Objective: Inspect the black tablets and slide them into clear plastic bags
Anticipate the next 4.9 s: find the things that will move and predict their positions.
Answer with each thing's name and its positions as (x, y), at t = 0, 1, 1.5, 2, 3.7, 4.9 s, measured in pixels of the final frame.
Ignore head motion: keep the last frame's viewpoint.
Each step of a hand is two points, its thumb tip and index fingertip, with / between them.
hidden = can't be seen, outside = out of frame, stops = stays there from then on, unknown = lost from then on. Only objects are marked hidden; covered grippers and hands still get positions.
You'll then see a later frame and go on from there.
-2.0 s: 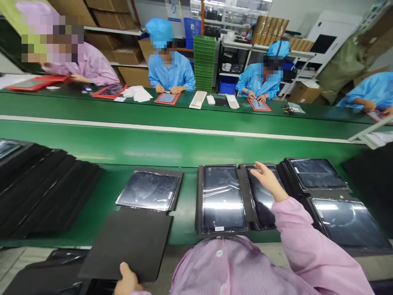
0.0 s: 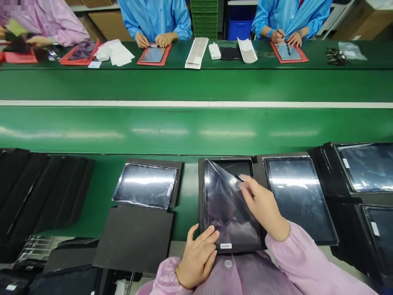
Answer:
black tablet in clear plastic: (231, 205) (231, 205) (231, 205) (231, 205) (226, 214) outside
black tablet in clear plastic: (299, 199) (299, 199) (299, 199) (299, 199) (246, 216) outside
left hand: (209, 248)/(217, 252) (272, 195)/(259, 178) (261, 193)/(258, 199) (275, 238)/(272, 229) (221, 213)/(215, 196) outside/(226, 276)
right hand: (237, 196)/(232, 184) (345, 211)/(330, 203) (353, 214)/(340, 206) (314, 191)/(306, 179) unknown

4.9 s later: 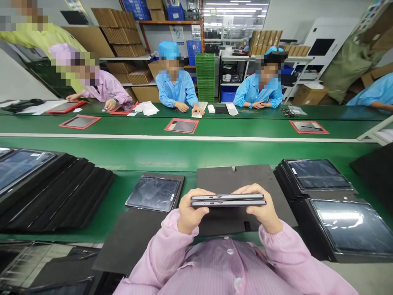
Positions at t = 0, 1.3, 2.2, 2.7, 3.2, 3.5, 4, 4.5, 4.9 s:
black tablet in clear plastic: (228, 203) (220, 215) (223, 201) (221, 193) (220, 192) (221, 195) (222, 193) (221, 192) (222, 201)
black tablet in clear plastic: (228, 197) (219, 203) (228, 200) (224, 190) (224, 189) (225, 192) (225, 189) (224, 188) (226, 198)
left hand: (207, 211)/(206, 196) (200, 209)/(197, 202) (219, 165)/(219, 157) (218, 164)/(219, 158) (219, 167)/(219, 158) (220, 168)/(220, 157) (221, 173)/(220, 155) (222, 175)/(217, 156) (219, 203)/(217, 183)
right hand: (245, 210)/(243, 196) (241, 221)/(240, 200) (223, 165)/(221, 160) (221, 164)/(220, 159) (220, 167)/(219, 159) (221, 169)/(220, 159) (221, 172)/(220, 158) (221, 174)/(221, 158) (230, 196)/(226, 178)

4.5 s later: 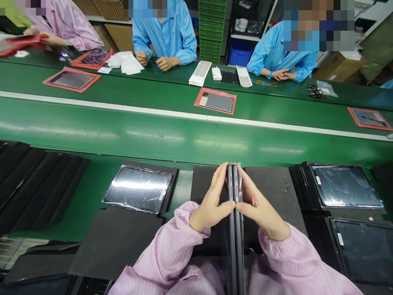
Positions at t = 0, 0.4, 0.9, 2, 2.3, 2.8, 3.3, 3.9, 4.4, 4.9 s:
black tablet in clear plastic: (232, 229) (230, 239) (250, 282) (245, 237) outside hidden outside (304, 272) hidden hidden
black tablet in clear plastic: (239, 229) (244, 255) hidden outside hidden hidden hidden hidden hidden hidden
left hand: (233, 198)/(228, 163) (225, 234)/(223, 201) (248, 225)/(248, 171) (235, 251)/(239, 215) (260, 242)/(251, 185) unknown
right hand: (234, 202)/(233, 165) (244, 234)/(241, 206) (264, 205)/(240, 170) unknown

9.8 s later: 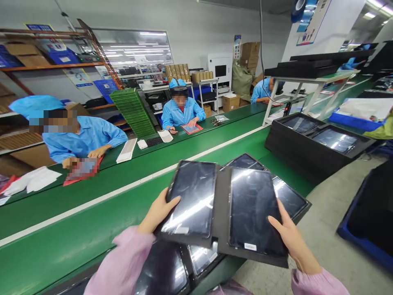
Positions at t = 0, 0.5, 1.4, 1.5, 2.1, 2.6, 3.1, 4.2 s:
black tablet in clear plastic: (190, 198) (251, 169) (252, 166) stops
black tablet in clear plastic: (255, 210) (283, 208) (279, 211) stops
wide notched black foam tray: (222, 206) (262, 187) stops
left hand: (179, 194)/(173, 188) (245, 160)/(238, 155) (136, 289)/(127, 274) (137, 289)/(128, 275) (137, 289)/(137, 288) (140, 243)/(128, 238) (138, 244)/(127, 239) (204, 266)/(204, 272)
right hand: (268, 211)/(272, 195) (288, 214)/(300, 219) (168, 210)/(165, 214) (167, 210)/(165, 216) (187, 261)/(175, 273) (163, 234)/(166, 239) outside (227, 213)/(227, 209)

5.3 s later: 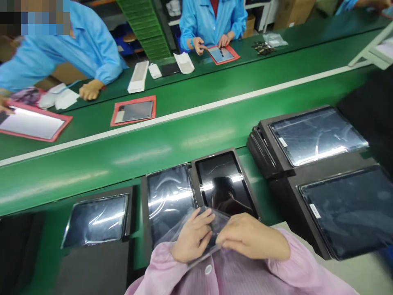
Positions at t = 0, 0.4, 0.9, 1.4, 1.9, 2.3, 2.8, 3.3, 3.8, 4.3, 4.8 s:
black tablet in clear plastic: (172, 203) (172, 203) (158, 203) (174, 217) (160, 229) (130, 273) (141, 264) (137, 265) (114, 279) stops
black tablet in clear plastic: (225, 190) (226, 190) (192, 206) (175, 206) (160, 218) (134, 258) (144, 249) (139, 252) (118, 263) stops
left hand: (207, 233)/(213, 233) (210, 229)/(214, 233) (162, 216)/(167, 212) (152, 223)/(147, 211) (125, 260)/(124, 242) outside/(68, 294) outside/(108, 264) outside/(93, 270) outside/(100, 266) (77, 289)/(100, 269) (74, 291)/(96, 276)
right hand: (219, 242)/(215, 250) (234, 181)/(241, 180) (194, 199)/(201, 188) (171, 196)/(180, 199) (155, 257)/(169, 222) (145, 289)/(155, 252) (147, 288)/(165, 242) (153, 272)/(161, 243) outside outside outside

